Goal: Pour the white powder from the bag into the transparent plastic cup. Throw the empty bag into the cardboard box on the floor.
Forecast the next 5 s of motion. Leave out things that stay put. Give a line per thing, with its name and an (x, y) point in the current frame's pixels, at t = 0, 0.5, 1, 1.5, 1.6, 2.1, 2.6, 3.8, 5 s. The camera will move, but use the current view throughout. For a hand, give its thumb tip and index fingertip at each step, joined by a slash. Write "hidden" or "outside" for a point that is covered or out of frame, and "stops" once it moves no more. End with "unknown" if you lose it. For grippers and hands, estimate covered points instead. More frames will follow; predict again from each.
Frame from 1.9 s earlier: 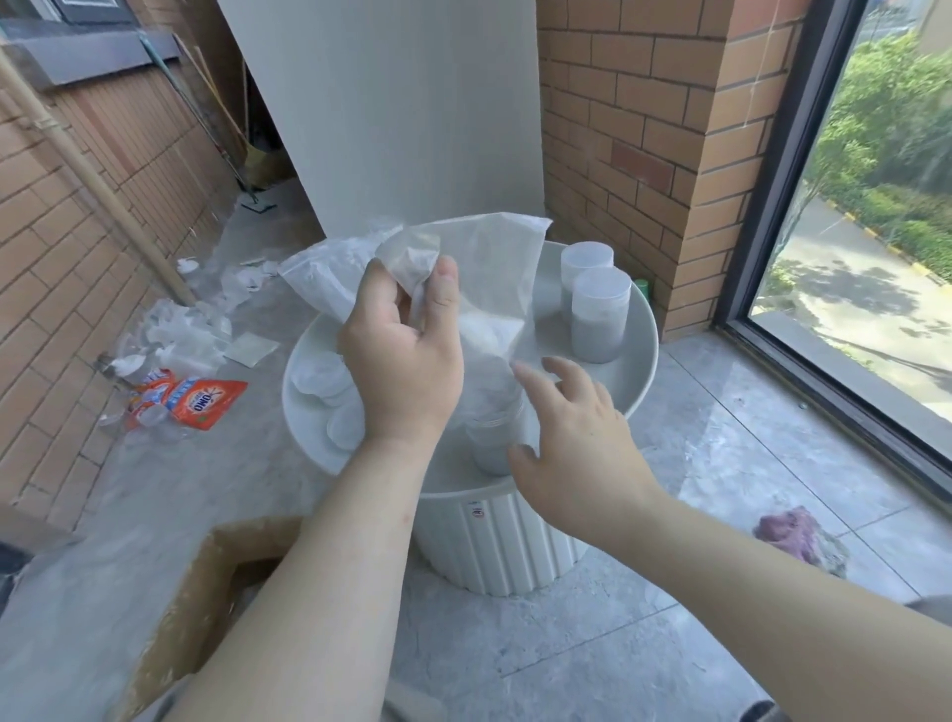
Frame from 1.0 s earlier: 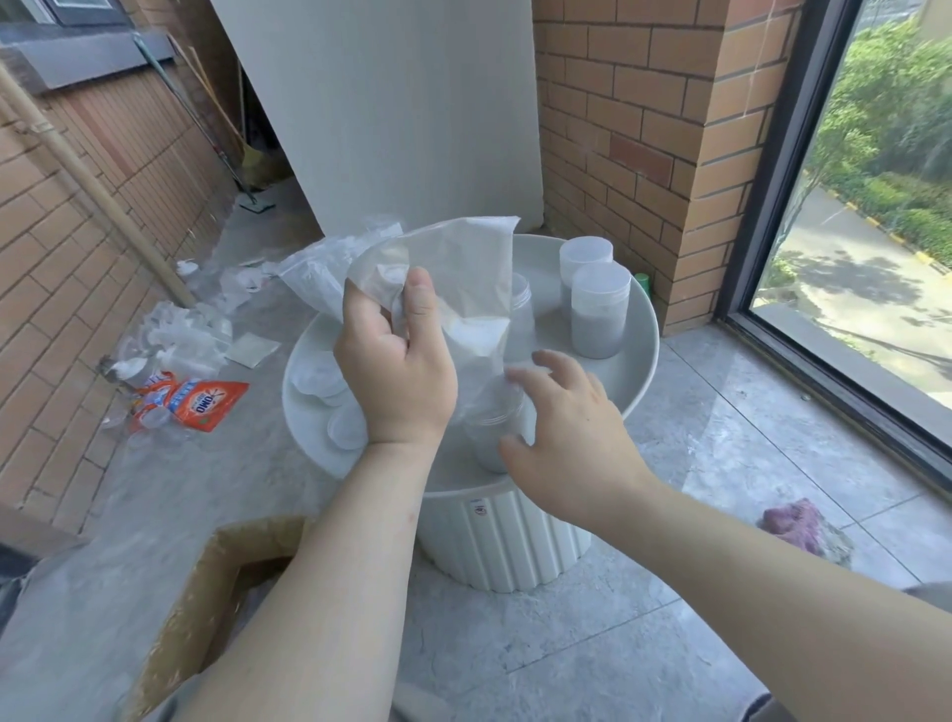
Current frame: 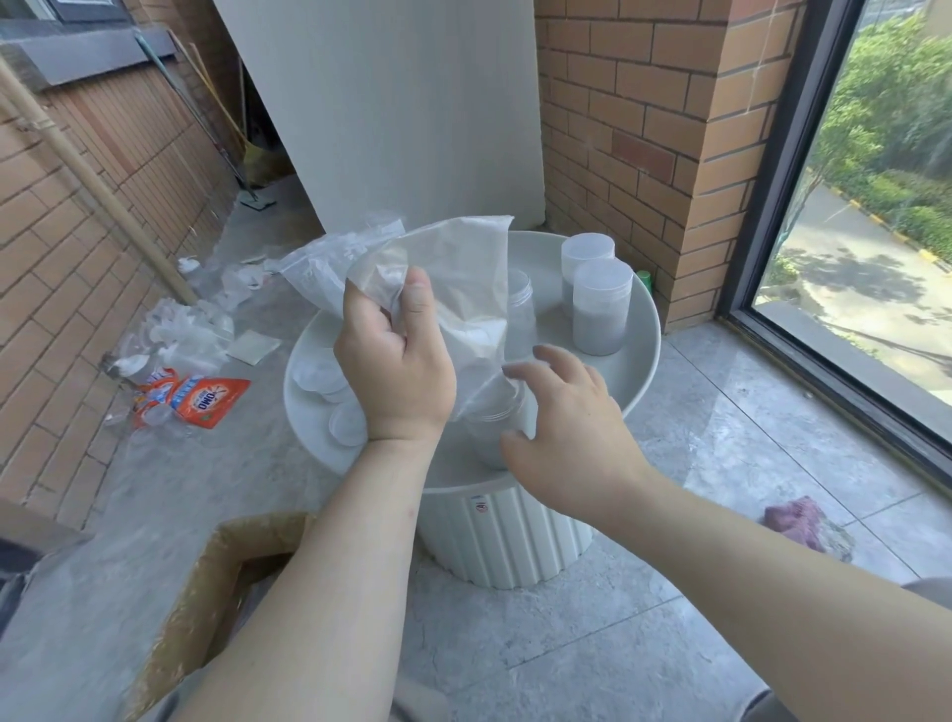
translucent plastic powder bag: (458, 305) (457, 303) (455, 303) (456, 303) (453, 298) (464, 302) (474, 286) (87, 414) hidden
left hand: (407, 274)/(406, 278) (406, 272)/(403, 284) (406, 272)/(400, 285) (405, 273)/(403, 286) (401, 271)/(402, 293) (428, 266)/(423, 268) (458, 388)/(432, 334) (52, 503)/(35, 482) (265, 400)/(266, 390)
right hand: (514, 433)/(500, 367) (514, 424)/(503, 361) (515, 427)/(497, 372) (514, 425)/(498, 371) (517, 415)/(505, 352) (523, 269)/(506, 268) (556, 248)/(545, 260) (130, 475)/(164, 412) (261, 458)/(221, 445)

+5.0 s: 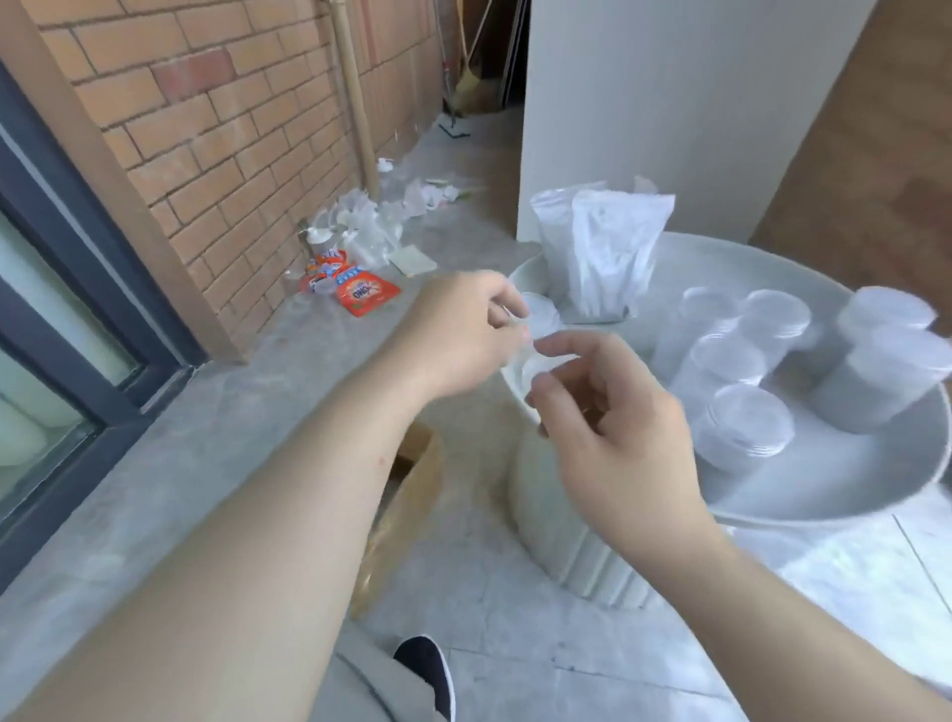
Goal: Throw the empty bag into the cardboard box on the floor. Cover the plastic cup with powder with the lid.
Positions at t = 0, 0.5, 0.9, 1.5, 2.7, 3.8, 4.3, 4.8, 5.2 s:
transparent plastic cup: (735, 444) (735, 444) (719, 437) (782, 410) (841, 394) (861, 387) (883, 405) (920, 399) (920, 399)
round translucent plastic lid: (541, 372) hidden hidden hidden (816, 357) (853, 360) (897, 369) stops
transparent plastic cup: (696, 322) (696, 322) (696, 322) (696, 322) (696, 322) (696, 322) (696, 322) (696, 322) (701, 347)
transparent plastic cup: (768, 325) (768, 325) (768, 325) (768, 325) (768, 325) (768, 325) (768, 325) (768, 325) (740, 321)
left hand: (518, 329)/(522, 320) (578, 379)/(549, 337) (587, 370)/(541, 335) (608, 344)/(566, 313) (884, 318)/(794, 344) (877, 281)/(822, 280) (653, 254)/(665, 294) (657, 252)/(694, 287) (693, 260)/(701, 291)
right hand: (537, 387)/(525, 361) (771, 405)/(775, 389) (682, 466)/(720, 436) (729, 434)/(782, 424) (769, 420)/(824, 344) (784, 410)/(840, 393) (832, 414)/(936, 350) (814, 317)/(802, 312) (812, 310)/(758, 323)

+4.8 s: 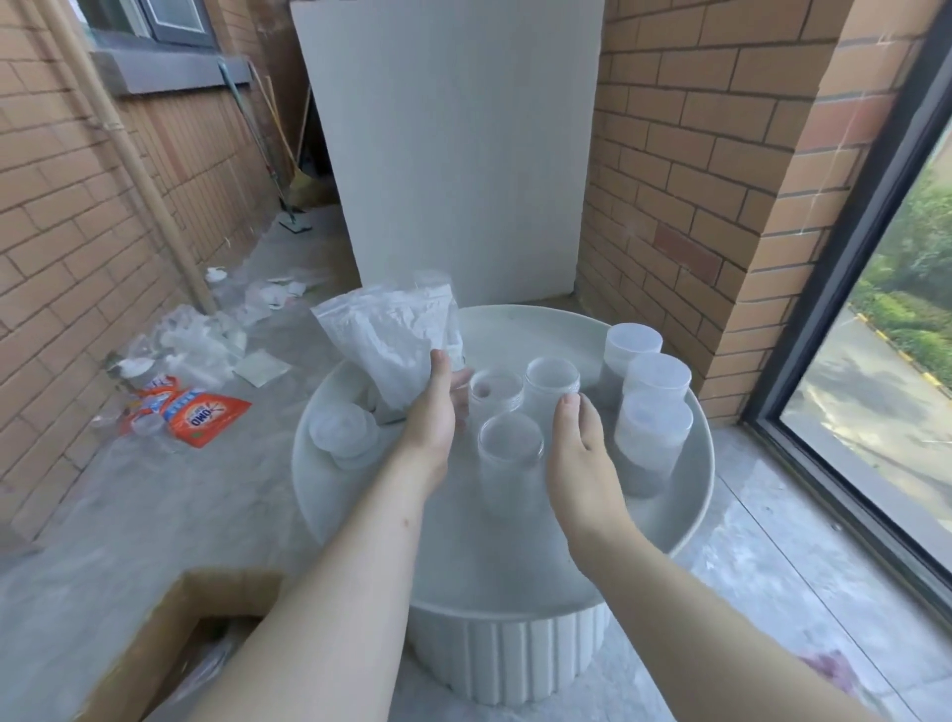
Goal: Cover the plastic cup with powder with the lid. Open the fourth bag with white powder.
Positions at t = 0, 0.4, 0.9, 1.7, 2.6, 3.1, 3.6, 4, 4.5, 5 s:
translucent plastic powder bag: (391, 345) (391, 345) (391, 345) (401, 351) (606, 389) (571, 490) stops
transparent plastic cup: (510, 464) (510, 464) (478, 522) (477, 545) stops
transparent plastic cup: (494, 399) (509, 422) (479, 444) (477, 456) stops
transparent plastic cup: (549, 393) (539, 389) (488, 400) (478, 407) stops
left hand: (439, 347)/(489, 368) (466, 352)/(499, 369) (439, 396)/(488, 398) (357, 316)/(355, 321) (574, 269)/(577, 276) (550, 374)/(531, 389) (564, 387)/(545, 394) (566, 390)/(551, 394) stops
right hand: (573, 388)/(575, 377) (582, 374)/(556, 387) (531, 387)/(503, 395) (577, 336)/(533, 336) (668, 333)/(696, 379) (604, 361)/(593, 424) (572, 414)/(574, 436) (582, 425)/(581, 451) (602, 409)/(581, 426) (591, 402)/(575, 420)

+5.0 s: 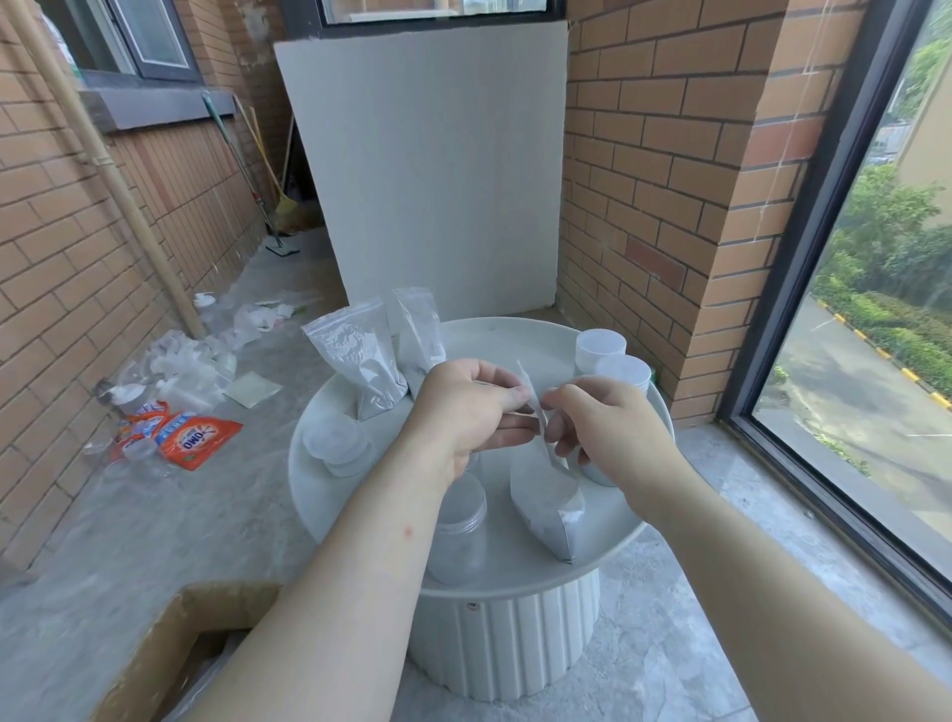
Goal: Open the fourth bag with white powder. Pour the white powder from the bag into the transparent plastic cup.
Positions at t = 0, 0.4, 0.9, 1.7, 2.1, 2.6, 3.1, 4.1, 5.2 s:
translucent plastic powder bag: (546, 482) (544, 483) (548, 480) (539, 462) (552, 445) (579, 394) (595, 397) (581, 377) (565, 394)
transparent plastic cup: (457, 529) (457, 529) (457, 529) (457, 529) (457, 529) (457, 529) (457, 529) (457, 529) (462, 500)
left hand: (530, 392)/(525, 388) (533, 401)/(514, 385) (517, 409)/(505, 375) (474, 376)/(460, 359) (523, 344)/(509, 324) (547, 267)/(518, 237) (513, 274)/(482, 251) (483, 457)/(414, 443) (478, 527)/(457, 479)
right hand: (554, 395)/(542, 412) (533, 405)/(544, 419) (554, 417)/(563, 445) (603, 381)/(622, 409) (653, 378)/(646, 417) (602, 424)/(560, 461) (601, 399)/(563, 405) (704, 335)/(639, 370) (677, 323)/(660, 382)

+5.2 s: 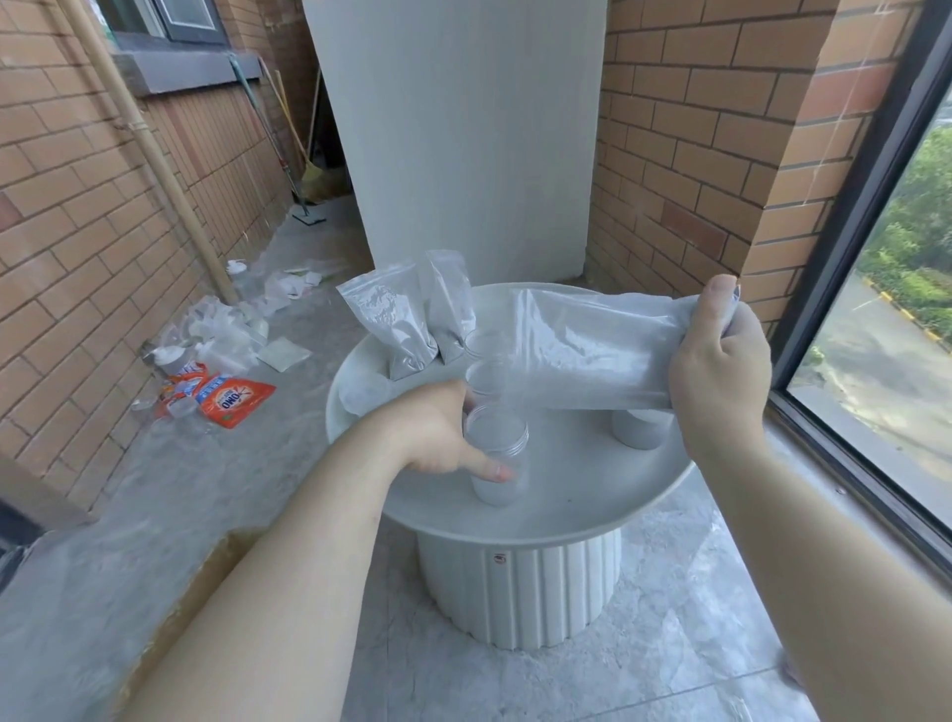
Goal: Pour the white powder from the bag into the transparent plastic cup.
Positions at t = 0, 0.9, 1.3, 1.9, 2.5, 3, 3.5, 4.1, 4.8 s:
translucent plastic powder bag: (602, 351) (563, 363) (557, 366) (554, 364) (556, 365) (562, 360) (566, 358) (556, 359) (550, 361)
left hand: (512, 478)/(492, 433) (593, 493)/(589, 484) (632, 459)/(630, 433) (637, 425)/(643, 389) (640, 424)/(645, 384) (639, 422)/(648, 384) (640, 420)/(649, 383) (638, 420)/(648, 382) (638, 411)/(646, 376)
right hand: (725, 278)/(703, 340) (667, 270)/(679, 334) (651, 271)/(670, 331) (646, 271)/(665, 330) (673, 264)/(647, 311) (685, 274)/(679, 337) (704, 283)/(653, 282) (656, 281)/(639, 298) (639, 274)/(627, 291)

